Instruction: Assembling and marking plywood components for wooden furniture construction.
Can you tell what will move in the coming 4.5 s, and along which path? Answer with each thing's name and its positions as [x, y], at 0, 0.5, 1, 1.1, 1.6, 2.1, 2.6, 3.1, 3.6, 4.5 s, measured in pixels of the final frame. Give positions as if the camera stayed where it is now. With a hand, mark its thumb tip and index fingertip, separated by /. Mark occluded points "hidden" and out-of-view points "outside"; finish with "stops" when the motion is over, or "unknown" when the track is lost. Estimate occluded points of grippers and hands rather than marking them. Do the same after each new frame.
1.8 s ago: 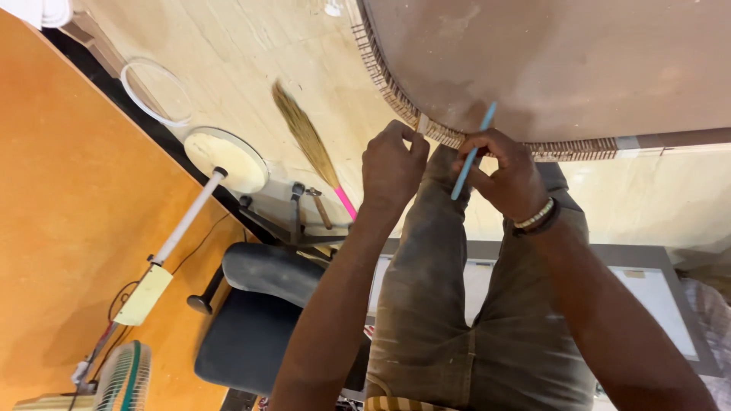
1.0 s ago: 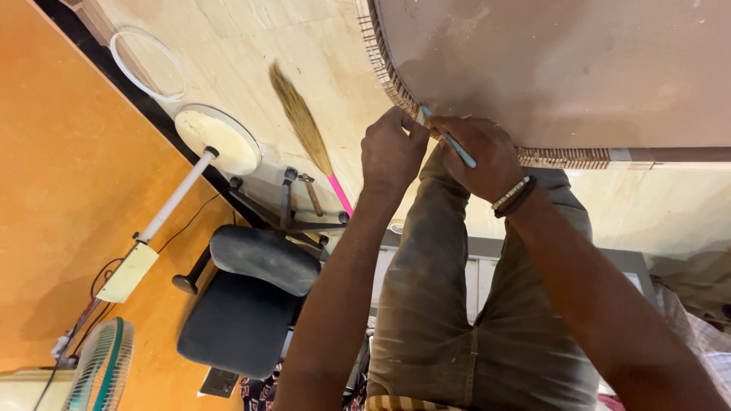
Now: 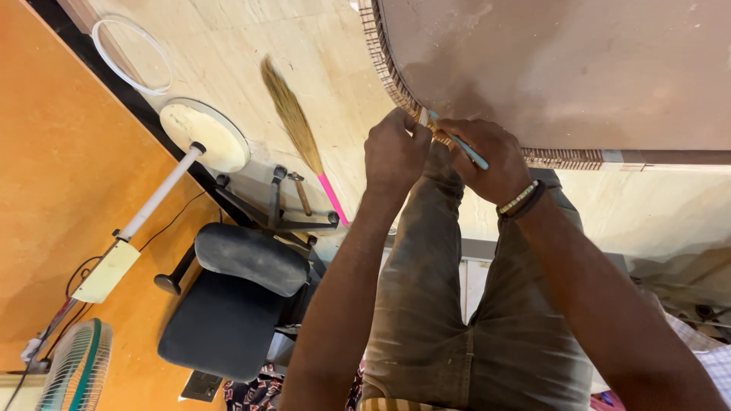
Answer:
light blue pencil: [459, 140] [456, 138] [483, 156] [484, 165] [461, 168] [478, 182] [539, 208] [551, 188] [509, 167] [466, 142]
small wooden strip: [423, 118] [422, 117] [422, 119] [420, 118] [413, 163] [439, 194] [489, 210] [431, 169] [426, 155] [429, 149]
left hand: [421, 126]/[412, 132] [421, 127]/[413, 131] [428, 122]/[414, 124] [424, 127]/[414, 125] [408, 168]/[397, 141] [432, 231]/[404, 186] [484, 248]/[461, 216] [437, 177]/[422, 162] [432, 149]/[420, 137] [438, 143]/[424, 129]
right hand: [456, 145]/[445, 122] [452, 142]/[440, 123] [467, 154]/[461, 139] [474, 163]/[467, 147] [440, 163]/[445, 140] [453, 173]/[458, 164] [503, 204]/[499, 193] [535, 179]/[525, 173] [500, 164]/[489, 144] [455, 142]/[447, 130]

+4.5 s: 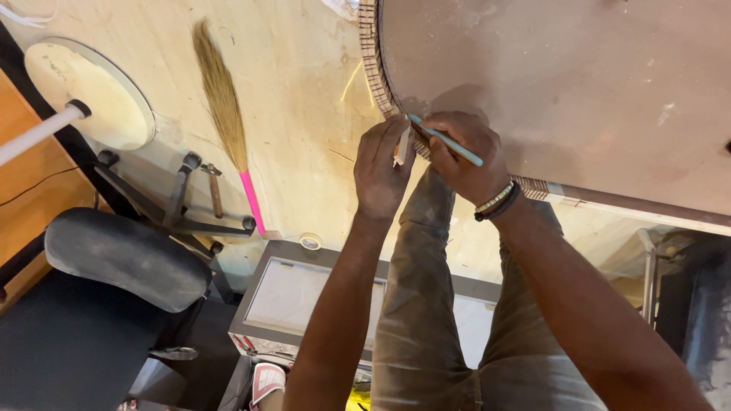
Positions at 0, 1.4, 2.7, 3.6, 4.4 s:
light blue pencil: [445, 139] [472, 155] [459, 146] [466, 158] [473, 160]
small wooden strip: [402, 143] [406, 146] [412, 151] [417, 155] [421, 160]
left hand: [411, 138]/[403, 118] [414, 139]/[406, 123] [421, 145]/[413, 127] [427, 150]/[418, 133] [431, 153]/[423, 139]
right hand: [434, 138]/[428, 124] [461, 151]/[455, 137] [449, 147]/[441, 132] [457, 159]/[451, 142] [462, 160]/[456, 145]

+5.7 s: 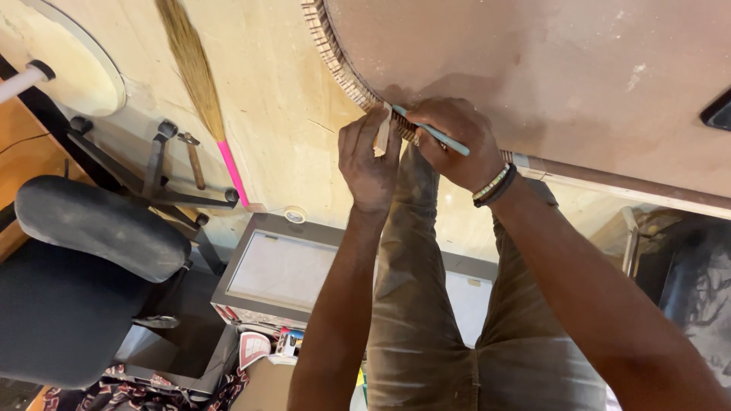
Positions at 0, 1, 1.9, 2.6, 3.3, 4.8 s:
light blue pencil: [432, 130] [443, 135] [452, 139] [500, 149] [530, 175] [475, 149]
small wooden strip: [384, 130] [394, 138] [408, 146] [411, 151] [409, 162] [418, 158]
left hand: [394, 123]/[384, 110] [405, 134]/[395, 118] [417, 144]/[408, 125] [424, 149]/[408, 129] [421, 159]/[403, 144] [423, 157]/[416, 137]
right hand: [419, 132]/[412, 114] [432, 137]/[423, 120] [442, 142]/[434, 124] [480, 147]/[480, 134] [511, 172]/[507, 158] [457, 146]/[449, 137]

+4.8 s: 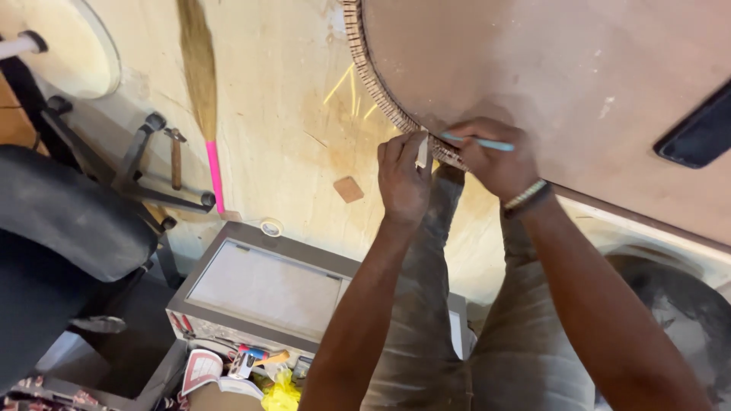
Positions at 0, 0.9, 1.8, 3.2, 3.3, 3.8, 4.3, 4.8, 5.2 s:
light blue pencil: [477, 142] [464, 136] [469, 149] [532, 169] [522, 171] [518, 169] [517, 160] [483, 157] [493, 152]
small wooden strip: [423, 150] [425, 147] [428, 153] [515, 159] [510, 160] [478, 150] [475, 150] [463, 150] [461, 148]
left hand: [427, 149]/[424, 129] [432, 150]/[427, 128] [436, 153]/[431, 135] [496, 156]/[509, 146] [496, 155]/[511, 147] [452, 159]/[461, 142] [499, 161]/[448, 132] [490, 160]/[440, 142] [500, 162]/[441, 146]
right hand: [462, 137]/[455, 129] [457, 138]/[449, 127] [460, 148]/[455, 137] [523, 179]/[525, 168] [515, 177]/[515, 167] [509, 176]/[506, 160] [508, 160]/[505, 146] [477, 161]/[472, 147] [484, 159]/[479, 145]

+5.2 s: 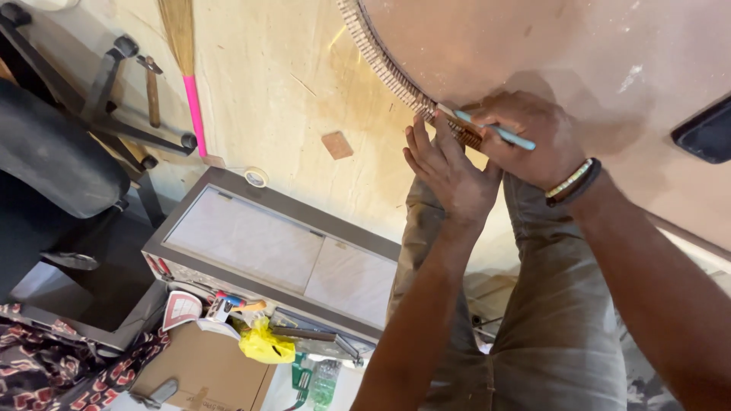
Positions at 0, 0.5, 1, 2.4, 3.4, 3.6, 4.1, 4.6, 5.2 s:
light blue pencil: [495, 129] [485, 121] [496, 119] [570, 124] [489, 133] [486, 133] [543, 167] [607, 156] [678, 193]
small wooden strip: [459, 119] [459, 119] [459, 119] [554, 119] [469, 128] [465, 127] [492, 139] [497, 137] [563, 166]
left hand: [501, 140]/[437, 113] [500, 138]/[433, 111] [494, 132]/[432, 105] [532, 132]/[530, 104] [440, 143]/[438, 129] [448, 129]/[450, 111] [467, 121]/[467, 118] [474, 126]/[468, 122] [541, 162]/[536, 155]
right hand: [483, 135]/[479, 117] [478, 125]/[472, 109] [491, 124]/[485, 108] [536, 128]/[544, 124] [475, 140]/[474, 125] [475, 139]/[468, 127] [524, 172]/[525, 152] [603, 158]/[586, 138] [684, 191]/[658, 176]

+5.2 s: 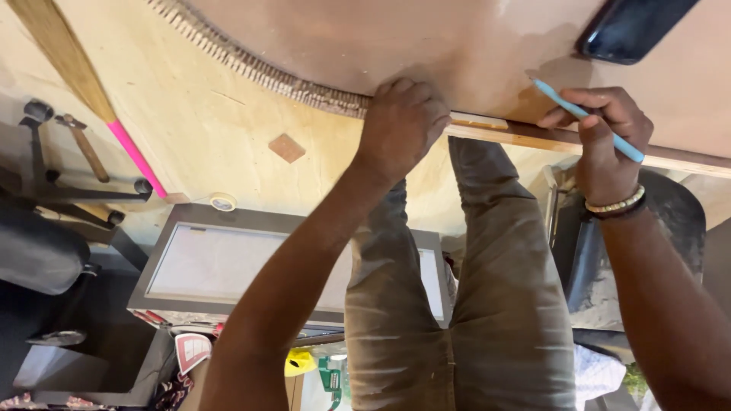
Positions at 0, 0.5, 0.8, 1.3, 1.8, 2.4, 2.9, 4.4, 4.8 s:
light blue pencil: [587, 118] outside outside outside outside outside outside outside outside
small wooden strip: [471, 120] [535, 134] [544, 132] [542, 108] outside [542, 127] [713, 156] outside [720, 155]
left hand: [447, 122]/[441, 115] [516, 153]/[509, 129] [521, 151]/[518, 127] [505, 116]/[497, 97] outside [508, 125]/[506, 114] [688, 157]/[689, 150] [726, 160]/[727, 155] [712, 154]/[706, 149]
right hand: [588, 116]/[568, 103] outside unknown

